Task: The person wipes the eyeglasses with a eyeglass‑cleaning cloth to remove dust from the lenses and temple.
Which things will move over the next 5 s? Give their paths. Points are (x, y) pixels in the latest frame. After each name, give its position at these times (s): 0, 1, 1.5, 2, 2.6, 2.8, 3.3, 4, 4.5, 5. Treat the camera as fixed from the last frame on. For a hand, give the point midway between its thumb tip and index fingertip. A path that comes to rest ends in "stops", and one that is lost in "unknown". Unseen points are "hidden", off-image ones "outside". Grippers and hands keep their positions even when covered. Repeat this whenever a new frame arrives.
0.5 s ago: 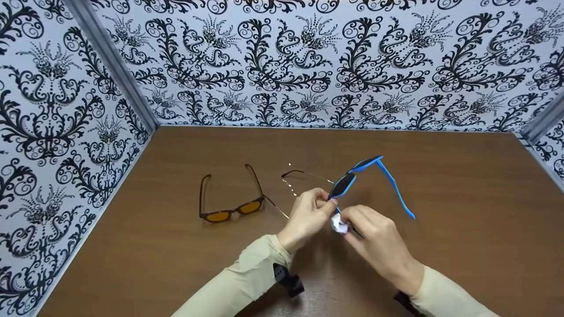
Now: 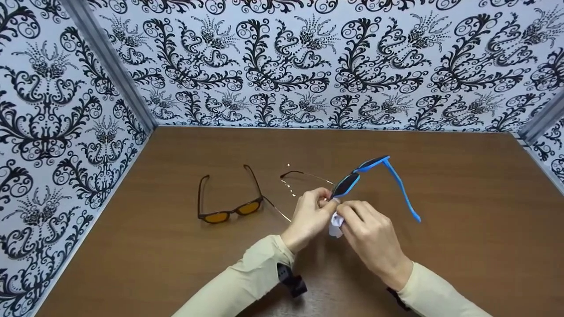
blue-framed sunglasses: (357, 173) (352, 170) (361, 169) (361, 170) (348, 157) (352, 154) (376, 148) (387, 189) (378, 205) (377, 207)
white cleaning cloth: (336, 225) (351, 239) (342, 223) (348, 227) (377, 239) (390, 223) (394, 203) (395, 220) (393, 223) (389, 228)
left hand: (340, 205) (337, 203) (344, 203) (342, 204) (329, 188) (331, 183) (346, 164) (354, 182) (351, 200) (347, 203)
right hand: (342, 213) (365, 236) (347, 213) (355, 223) (390, 233) (402, 220) (408, 196) (403, 209) (400, 214) (394, 214)

